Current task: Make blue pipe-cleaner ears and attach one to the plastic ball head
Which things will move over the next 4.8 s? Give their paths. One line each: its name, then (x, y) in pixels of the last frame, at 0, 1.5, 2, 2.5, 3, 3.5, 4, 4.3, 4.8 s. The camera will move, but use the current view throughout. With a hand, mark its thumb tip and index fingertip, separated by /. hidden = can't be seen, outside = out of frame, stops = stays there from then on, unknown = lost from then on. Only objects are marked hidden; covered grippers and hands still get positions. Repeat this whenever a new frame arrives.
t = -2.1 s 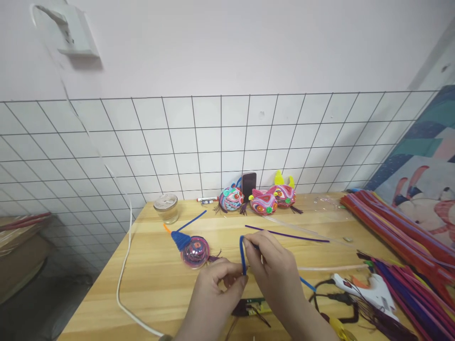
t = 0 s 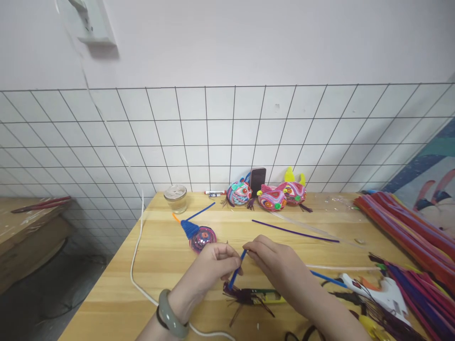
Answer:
long blue pipe cleaner: (243, 256) (246, 266) (248, 253) (245, 251) (241, 244) (237, 244) (240, 246) (238, 251) (245, 243)
left hand: (245, 263)/(244, 268) (244, 279)/(248, 284) (256, 262)/(254, 268) (249, 251)/(252, 260) (240, 244)/(245, 248) (238, 241)/(239, 245) (230, 237)/(234, 239) (229, 238)/(235, 243) (233, 241)/(245, 241)
right hand: (253, 254)/(244, 253) (258, 264)/(252, 270) (255, 252)/(251, 258) (255, 255)/(251, 263) (253, 258)/(242, 252) (250, 261)/(236, 251) (250, 259)/(239, 248) (249, 263)/(237, 260) (256, 256)/(246, 250)

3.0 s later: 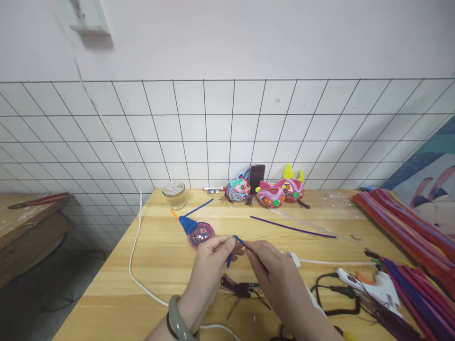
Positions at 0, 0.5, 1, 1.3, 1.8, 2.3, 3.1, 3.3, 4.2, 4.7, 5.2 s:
long blue pipe cleaner: (239, 240) (234, 240) (238, 241) (235, 246) (242, 239) (244, 242) (249, 242) (255, 239) (259, 237) (257, 240) (251, 238)
left hand: (238, 239)/(242, 243) (235, 237)/(237, 240) (228, 233)/(232, 235) (227, 234)/(232, 238) (230, 236)/(242, 236) (236, 239)/(248, 242) (232, 236)/(244, 232) (251, 251)/(256, 241) (237, 239)/(244, 249) (248, 256)/(246, 256) (250, 257)/(242, 244)
right hand: (250, 253)/(239, 248) (248, 256)/(234, 247) (248, 254)/(237, 243) (246, 258)/(235, 255) (253, 251)/(244, 245) (253, 253)/(244, 248) (253, 246)/(247, 245) (255, 241)/(250, 239) (263, 243)/(255, 241) (262, 244)/(252, 242) (262, 246)/(249, 241)

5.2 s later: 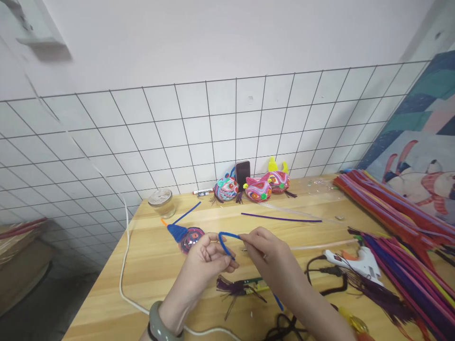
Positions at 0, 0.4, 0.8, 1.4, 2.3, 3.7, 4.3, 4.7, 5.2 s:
long blue pipe cleaner: (237, 237) (231, 243) (234, 243) (236, 241) (236, 246) (230, 250) (235, 269) (242, 281) (244, 275)
left hand: (236, 257)/(229, 244) (228, 243)/(232, 251) (227, 242)/(231, 249) (226, 242)/(232, 247) (229, 244)/(235, 247) (226, 245)/(224, 254) (235, 260)/(232, 272) (241, 277)/(235, 282) (240, 275)/(237, 279)
right hand: (249, 243)/(236, 240) (244, 248)/(234, 248) (242, 247)/(238, 253) (238, 243)/(236, 246) (236, 236)/(237, 238) (236, 244)/(237, 246) (232, 244)/(230, 247) (231, 247)/(234, 259) (237, 238)/(238, 256)

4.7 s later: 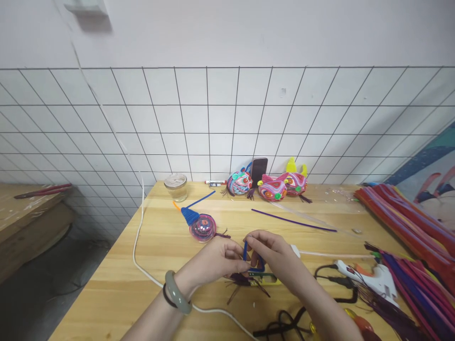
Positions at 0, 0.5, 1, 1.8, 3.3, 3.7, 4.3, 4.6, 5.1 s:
long blue pipe cleaner: (254, 271) (256, 265) (251, 257) (258, 268) (258, 266) (251, 249) (248, 248) (246, 253) (247, 254)
left hand: (254, 267)/(246, 270) (253, 265)/(248, 268) (252, 257)/(248, 258) (255, 271)/(254, 268) (256, 268)/(248, 270) (250, 250)/(243, 252) (249, 253)/(248, 250) (249, 251)/(250, 252) (249, 250)/(252, 254)
right hand: (246, 237)/(247, 249) (253, 230)/(251, 247) (248, 244)/(248, 253) (250, 233)/(255, 252) (247, 232)/(254, 250) (251, 243)/(252, 255) (251, 243)/(251, 254) (247, 245)/(253, 261) (248, 245)/(254, 260)

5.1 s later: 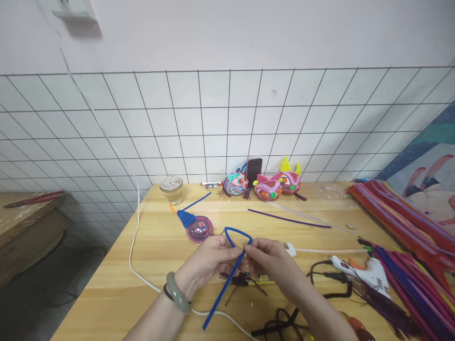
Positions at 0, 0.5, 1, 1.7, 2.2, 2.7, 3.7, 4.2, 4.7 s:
long blue pipe cleaner: (242, 254) (243, 254) (241, 253) (250, 266) (254, 267) (253, 269) (236, 243) (228, 240) (231, 236)
left hand: (244, 250)/(247, 254) (243, 249)/(243, 255) (243, 248)/(239, 253) (250, 276)/(246, 270) (249, 275)/(249, 268) (251, 268)/(250, 275) (238, 240)/(233, 246) (230, 232)/(226, 236) (232, 233)/(227, 237)
right hand: (244, 245)/(250, 260) (245, 244)/(251, 260) (243, 244)/(246, 256) (238, 244)/(247, 256) (243, 246)/(249, 256) (242, 250)/(249, 258) (301, 254)/(314, 269) (289, 259)/(301, 271) (298, 262)/(309, 277)

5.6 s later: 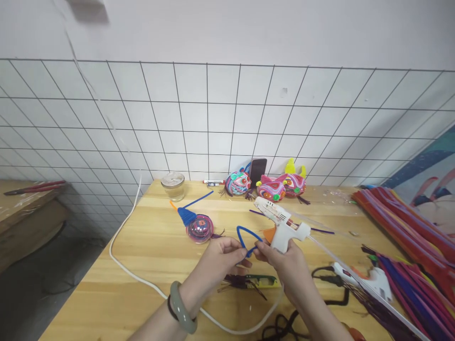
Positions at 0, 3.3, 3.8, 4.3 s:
long blue pipe cleaner: (252, 250) (232, 236) (231, 234) (227, 231)
white hot glue gun with white cord: (283, 225) hidden hidden (255, 279)
left hand: (251, 250)/(248, 253) (216, 242)/(226, 242) (215, 242)/(224, 242) (215, 233)/(220, 236)

